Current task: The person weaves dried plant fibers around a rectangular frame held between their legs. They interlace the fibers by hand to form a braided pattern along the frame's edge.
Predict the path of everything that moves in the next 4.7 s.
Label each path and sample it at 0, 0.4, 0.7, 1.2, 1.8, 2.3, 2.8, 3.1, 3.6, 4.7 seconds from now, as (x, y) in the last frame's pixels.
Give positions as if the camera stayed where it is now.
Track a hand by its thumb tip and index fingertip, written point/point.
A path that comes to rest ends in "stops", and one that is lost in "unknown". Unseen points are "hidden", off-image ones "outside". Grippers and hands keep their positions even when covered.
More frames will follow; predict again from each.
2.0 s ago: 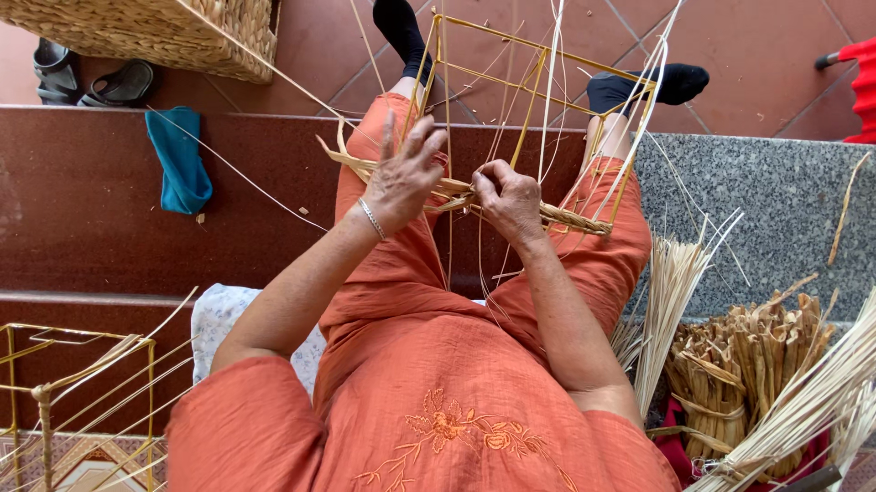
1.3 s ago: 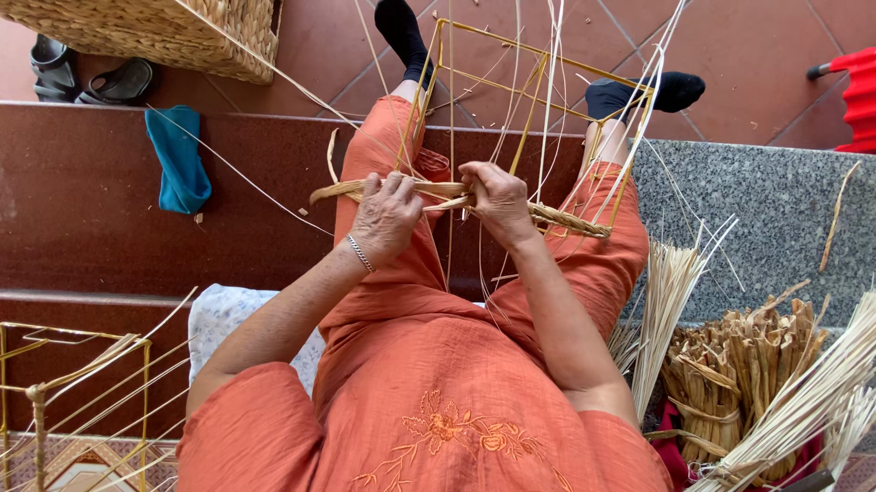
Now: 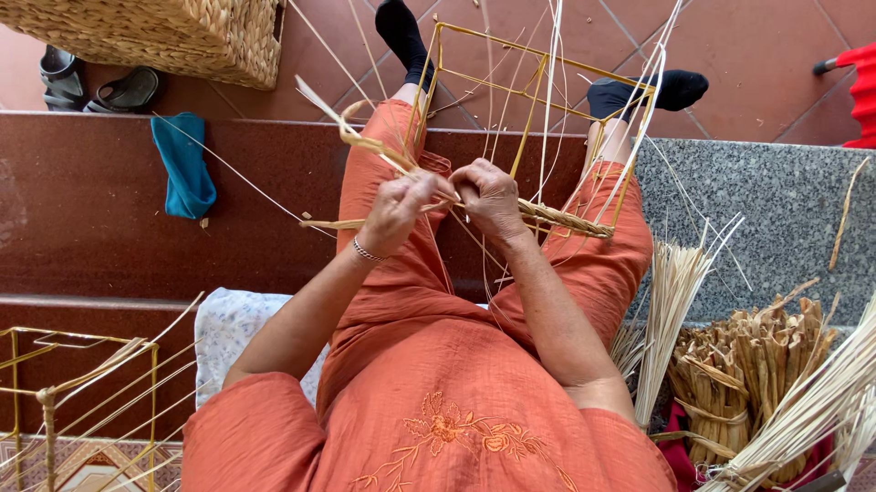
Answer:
yellow wire basket frame with woven fibers: (523, 137) (523, 133) (523, 132) (522, 136) (514, 143) (482, 144) (496, 147) (534, 157) (530, 139) (534, 130)
long tan dried fiber strand: hidden hidden hidden hidden hidden hidden hidden (665, 342) (279, 188) (373, 181)
left hand: (434, 184)/(442, 180) (429, 191)/(421, 173) (413, 193)/(405, 189) (402, 187)/(388, 185) (386, 186)/(384, 177) (358, 189)/(356, 188) (360, 190)/(359, 182) (446, 254)/(456, 225) (48, 166)/(69, 164) (472, 190)/(463, 184)
right hand: (459, 180)/(453, 176) (450, 185)/(455, 182) (466, 168)/(466, 168) (468, 163)/(469, 157) (603, 228)/(610, 229) (666, 299)/(670, 304) (702, 324)/(695, 328) (535, 242)/(539, 246) (508, 189)/(505, 180) (479, 181)/(479, 178)

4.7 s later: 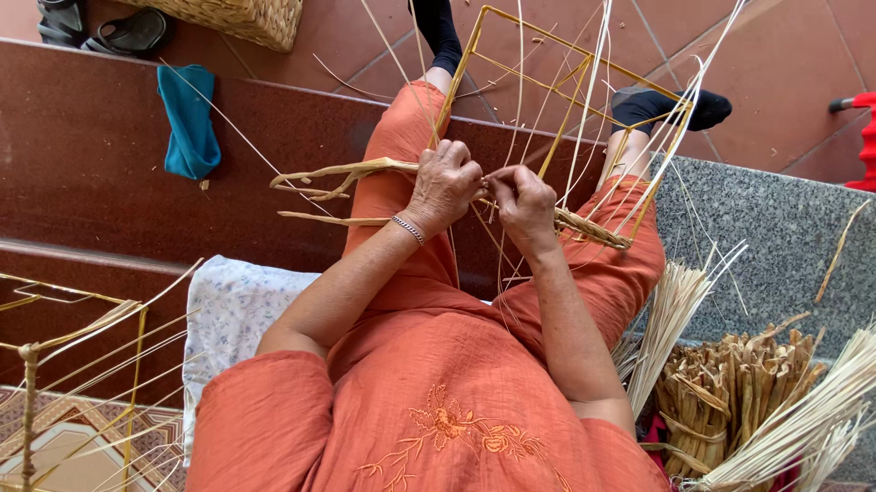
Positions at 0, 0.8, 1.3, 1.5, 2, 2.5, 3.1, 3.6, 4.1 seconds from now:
long tan dried fiber strand: (383, 164) (348, 118) (372, 153) (382, 92) (416, 138) (387, 177) (329, 173) (386, 91) (364, 98)
left hand: (483, 186)/(475, 179) (429, 147)/(425, 141) (466, 135)/(453, 135) (426, 130)/(441, 144) (424, 156)/(423, 139) (406, 171)/(392, 168) (407, 162)/(400, 157) (432, 167)/(429, 144) (388, 127)/(404, 131)
right hand: (492, 178)/(492, 175) (474, 176)/(472, 167) (478, 171)/(474, 168) (476, 167)/(472, 162) (462, 169)/(464, 164) (467, 162)/(478, 155) (450, 194)/(448, 172) (462, 167)/(464, 162) (458, 161)/(457, 151)

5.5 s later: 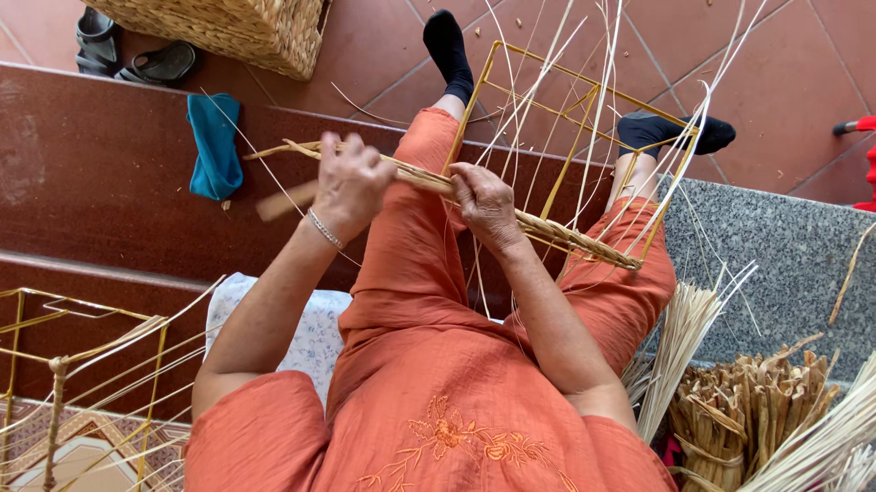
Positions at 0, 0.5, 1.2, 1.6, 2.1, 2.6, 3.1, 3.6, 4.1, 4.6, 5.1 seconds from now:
left hand: (386, 171)/(388, 170) (448, 141)/(460, 126) (459, 132)/(451, 120) (388, 117)/(389, 125) (462, 167)/(459, 155) (454, 173)/(445, 170) (434, 153)/(421, 140) (452, 147)/(463, 155) (452, 147)/(463, 150) (452, 181)/(448, 155) (448, 176)/(449, 142)
right hand: (448, 182)/(451, 173) (451, 166)/(452, 159) (456, 176)/(451, 163) (463, 181)/(458, 164) (463, 162)/(455, 157) (486, 166)/(473, 162) (468, 170)/(458, 163) (473, 157)/(469, 154) (481, 147)/(483, 131) (496, 154)/(492, 149) (527, 198)/(518, 196)

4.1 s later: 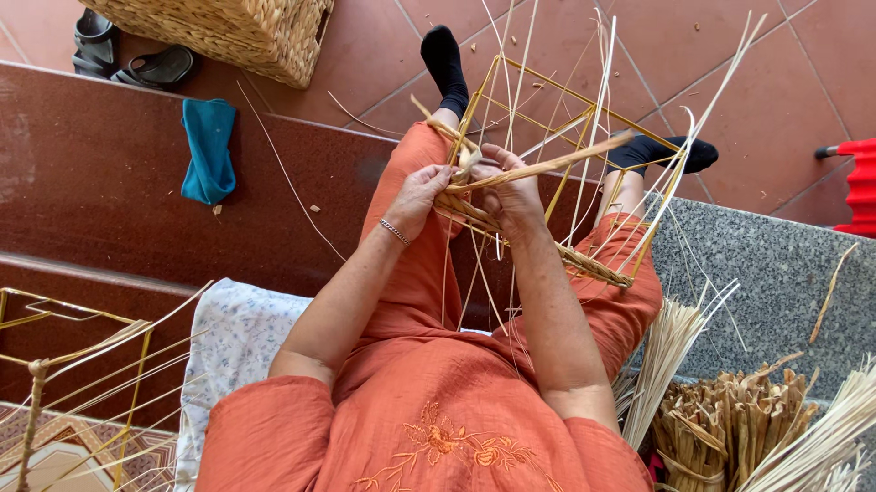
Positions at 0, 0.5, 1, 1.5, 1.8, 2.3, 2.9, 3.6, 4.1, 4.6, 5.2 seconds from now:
left hand: (450, 164)/(461, 167) (449, 196)/(446, 171) (445, 191)/(447, 159) (466, 162)/(462, 162) (451, 153)/(453, 148) (463, 173)/(461, 169) (460, 180)/(457, 169) (464, 175)/(475, 176) (451, 187)/(476, 183) (457, 205)/(481, 182) (471, 190)/(473, 181)
right hand: (478, 165)/(481, 150) (492, 172)/(489, 168) (521, 215)/(512, 213) (574, 262)/(571, 253) (539, 285)/(519, 285) (476, 174)/(473, 163) (493, 209)/(502, 213) (512, 219)/(515, 219) (512, 214)/(515, 212) (517, 211)/(517, 201) (511, 210)/(515, 203)

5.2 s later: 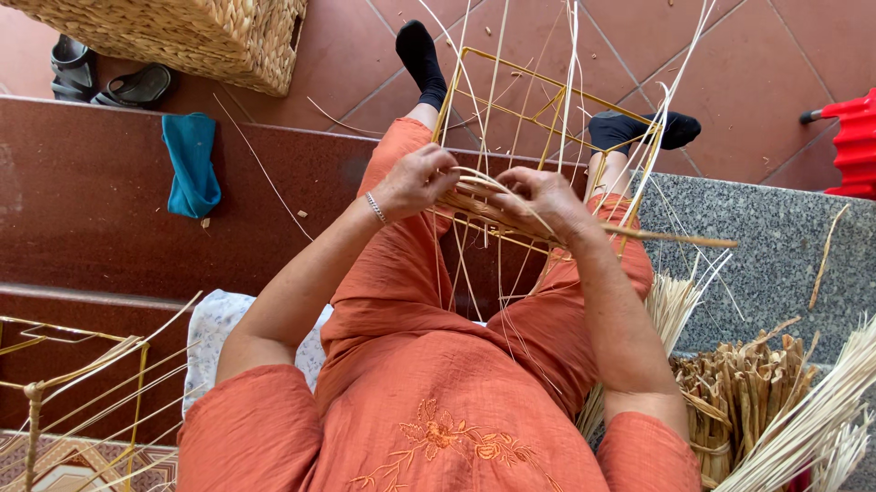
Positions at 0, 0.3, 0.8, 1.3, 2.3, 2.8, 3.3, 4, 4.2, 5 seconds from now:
left hand: (455, 181)/(456, 171) (454, 192)/(447, 181) (458, 182)/(458, 147) (452, 196)/(468, 190) (464, 199)/(468, 191) (474, 183)/(472, 177) (466, 182)/(464, 153) (467, 215)/(480, 205) (478, 228)/(473, 207) (469, 196)/(474, 190)
right hand: (497, 197)/(501, 190) (479, 192)/(503, 193) (483, 227)/(497, 207) (496, 203)/(498, 196) (484, 198)/(495, 207) (484, 213)/(500, 219) (475, 231)/(491, 216) (513, 194)/(514, 187) (513, 193)/(518, 193) (544, 208)/(534, 219)

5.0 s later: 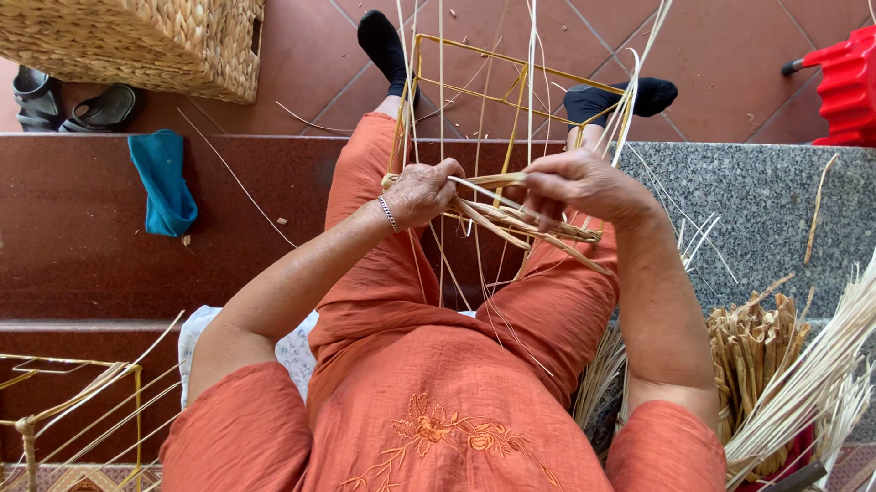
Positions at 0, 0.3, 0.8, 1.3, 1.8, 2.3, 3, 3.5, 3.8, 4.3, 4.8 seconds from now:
left hand: (452, 180)/(457, 173) (454, 169)/(461, 168) (457, 194)/(454, 183) (460, 183)/(460, 145) (461, 187)/(470, 185) (479, 222)/(470, 206) (475, 198)/(482, 182) (466, 193)/(467, 174) (461, 190)/(462, 176) (469, 193)/(469, 183) (471, 201)/(468, 192)
right hand: (527, 185)/(518, 197) (575, 195)/(577, 206) (497, 191)/(506, 184) (484, 212)/(498, 207) (505, 205)/(505, 206) (503, 188)/(512, 187) (501, 189)/(498, 181) (500, 184)/(516, 178) (481, 193)/(483, 189) (474, 200)/(474, 194) (481, 192)/(499, 186)

